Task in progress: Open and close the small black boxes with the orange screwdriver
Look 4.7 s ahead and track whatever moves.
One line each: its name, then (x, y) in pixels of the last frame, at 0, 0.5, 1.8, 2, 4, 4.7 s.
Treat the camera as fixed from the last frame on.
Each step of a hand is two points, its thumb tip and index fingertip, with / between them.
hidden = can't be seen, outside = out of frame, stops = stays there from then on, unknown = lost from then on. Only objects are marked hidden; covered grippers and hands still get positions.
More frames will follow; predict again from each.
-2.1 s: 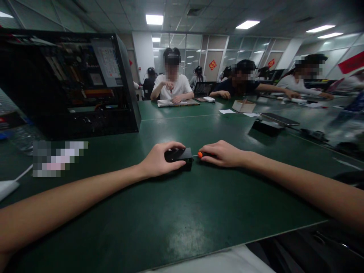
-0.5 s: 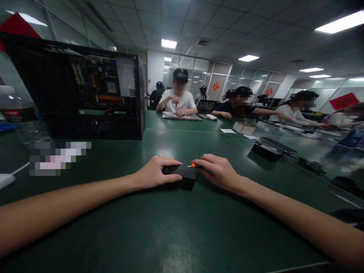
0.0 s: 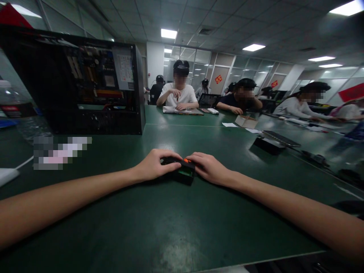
orange and black screwdriver: (188, 161) (185, 160) (186, 176) stops
small black box: (180, 171) (177, 170) (263, 168) (288, 167) hidden (291, 166)
flat black box lid: (177, 162) (166, 142) (179, 157) (181, 160) (177, 175) (177, 172)
left hand: (181, 165)/(183, 161) (167, 138)/(168, 143) (178, 156)/(177, 157) (178, 157)/(177, 158) (185, 178)/(194, 176) (185, 178)/(194, 177)

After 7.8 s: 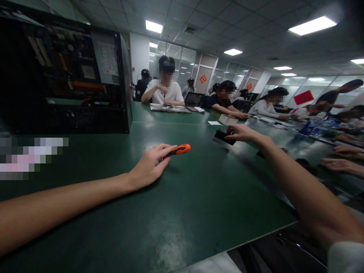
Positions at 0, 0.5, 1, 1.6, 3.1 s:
orange and black screwdriver: (172, 152) (167, 133) (186, 127) (189, 139) (186, 139)
small black box: (225, 139) (165, 173) (170, 172) stops
left hand: (170, 157)/(181, 147) (168, 140)/(172, 127) (178, 168)/(177, 139) (177, 176)/(180, 164) (176, 178)/(178, 164)
right hand: (226, 139)/(228, 135) (172, 179)/(171, 164) (182, 123)/(187, 123) (185, 133)/(189, 133) (184, 137)/(184, 133)

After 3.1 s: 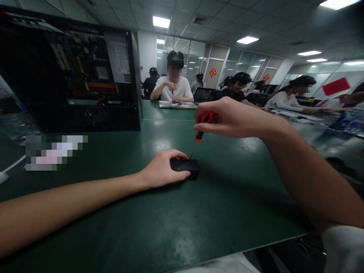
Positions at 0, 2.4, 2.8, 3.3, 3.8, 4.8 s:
orange and black screwdriver: (200, 134) (216, 146) (204, 163) (217, 147) (205, 151) (194, 152)
small black box: (184, 168) (180, 166) (180, 165) (180, 165) (180, 165) (180, 162)
left hand: (189, 174)/(189, 160) (184, 170)/(185, 160) (184, 170)/(185, 159) (184, 169)/(185, 159) (184, 170)/(185, 159) (182, 165)/(183, 154)
right hand: (197, 132)/(197, 129) (220, 147)/(220, 147) (204, 172)/(207, 168) (216, 154)/(221, 151) (203, 158)/(204, 153) (197, 156)/(190, 153)

